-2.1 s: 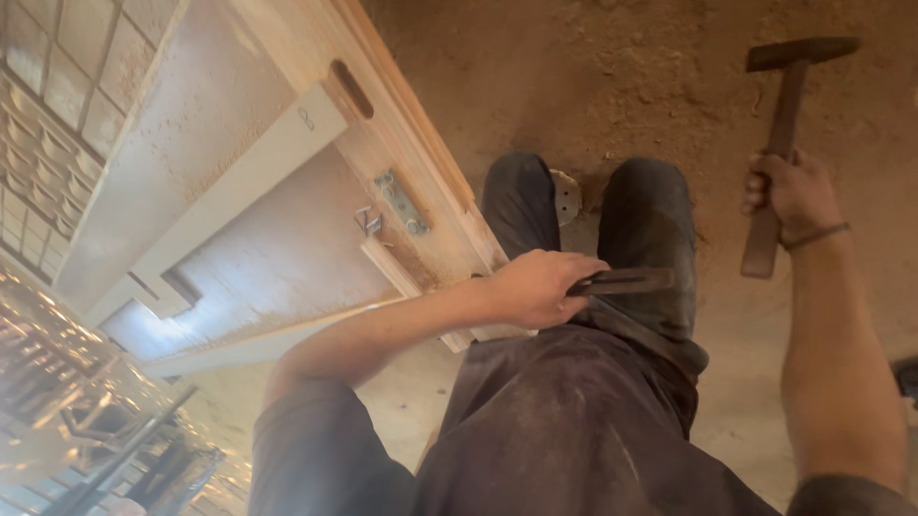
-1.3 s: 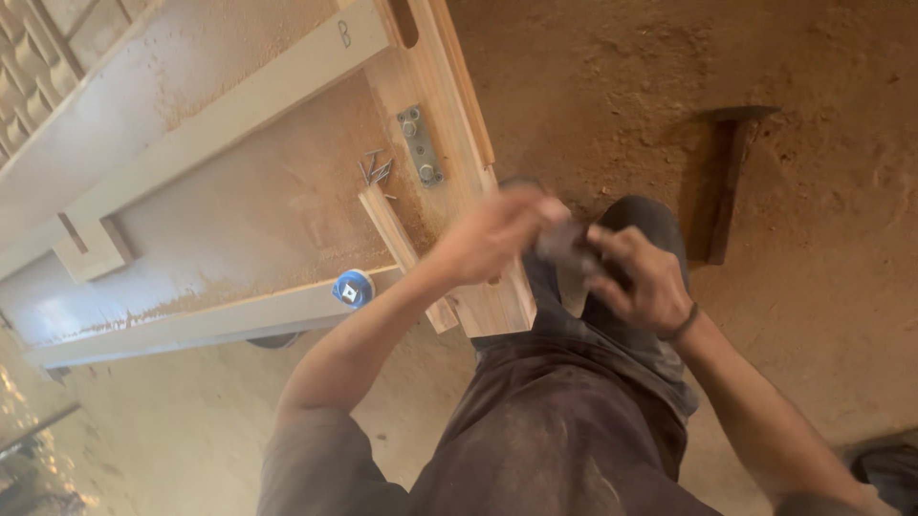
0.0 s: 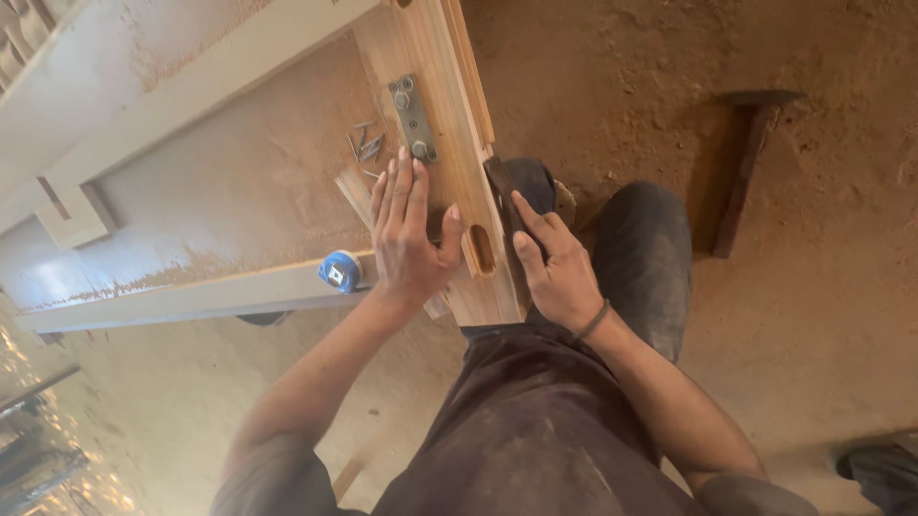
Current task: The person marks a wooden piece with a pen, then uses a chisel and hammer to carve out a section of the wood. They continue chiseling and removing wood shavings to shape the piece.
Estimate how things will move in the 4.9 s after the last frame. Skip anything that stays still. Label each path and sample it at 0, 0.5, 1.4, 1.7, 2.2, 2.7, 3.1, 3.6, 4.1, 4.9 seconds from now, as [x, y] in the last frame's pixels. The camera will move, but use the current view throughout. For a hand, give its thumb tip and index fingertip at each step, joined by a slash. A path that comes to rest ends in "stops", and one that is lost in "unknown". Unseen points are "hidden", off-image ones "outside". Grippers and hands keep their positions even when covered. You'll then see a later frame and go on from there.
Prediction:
slotted metal plane blade: [506, 208] [505, 198] [504, 197] [503, 187] [508, 197] [503, 189] [501, 191] [502, 184] [637, 141] [784, 194]
right hand: [518, 233]/[520, 192] [529, 216]/[530, 174] [508, 228]/[508, 179] [515, 216]/[518, 169] [512, 221]/[511, 176] [506, 214]/[506, 170] [507, 213]/[509, 168] [499, 204]/[502, 159] [612, 174]/[617, 137] [750, 194]/[792, 189]

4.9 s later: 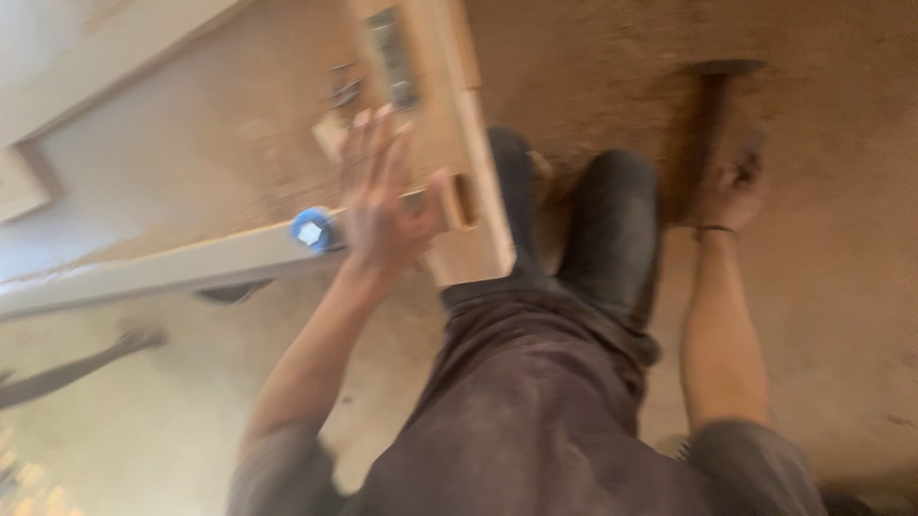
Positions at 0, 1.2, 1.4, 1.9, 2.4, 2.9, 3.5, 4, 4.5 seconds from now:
hammer with wooden handle: [709, 129] [608, 243] [588, 250] [630, 241] [607, 261] [641, 267] [625, 275] [575, 290] [617, 273]
slotted metal plane blade: [746, 162] [737, 196] stops
left hand: [433, 176]/[400, 130] [402, 176]/[381, 145] [406, 177]/[382, 143] [404, 180]/[382, 147] [401, 178]/[376, 143] [395, 169]/[370, 135] stops
right hand: [715, 161]/[753, 156] [606, 252]/[598, 237] [597, 255]/[585, 246] [602, 248]/[590, 246] [593, 266]/[586, 260] [617, 258]/[606, 261] [603, 269]/[592, 270] [574, 290]/[571, 292] [596, 281]/[590, 287]

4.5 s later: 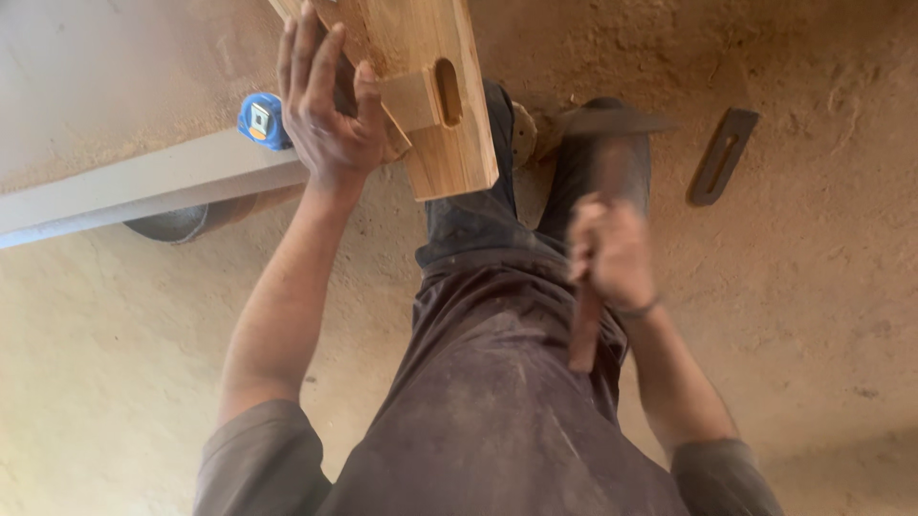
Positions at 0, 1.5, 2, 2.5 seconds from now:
hammer with wooden handle: [605, 208] [659, 151] stops
short wooden strip: [346, 66] [551, 114] [499, 121] [467, 101]
left hand: [362, 67]/[337, 25] [540, 170]/[532, 89] [458, 15]/outside [442, 4]/[450, 17]
right hand: [583, 217]/[576, 225] [559, 143]/[567, 104] [491, 97]/[505, 70] [462, 86]/[467, 77]

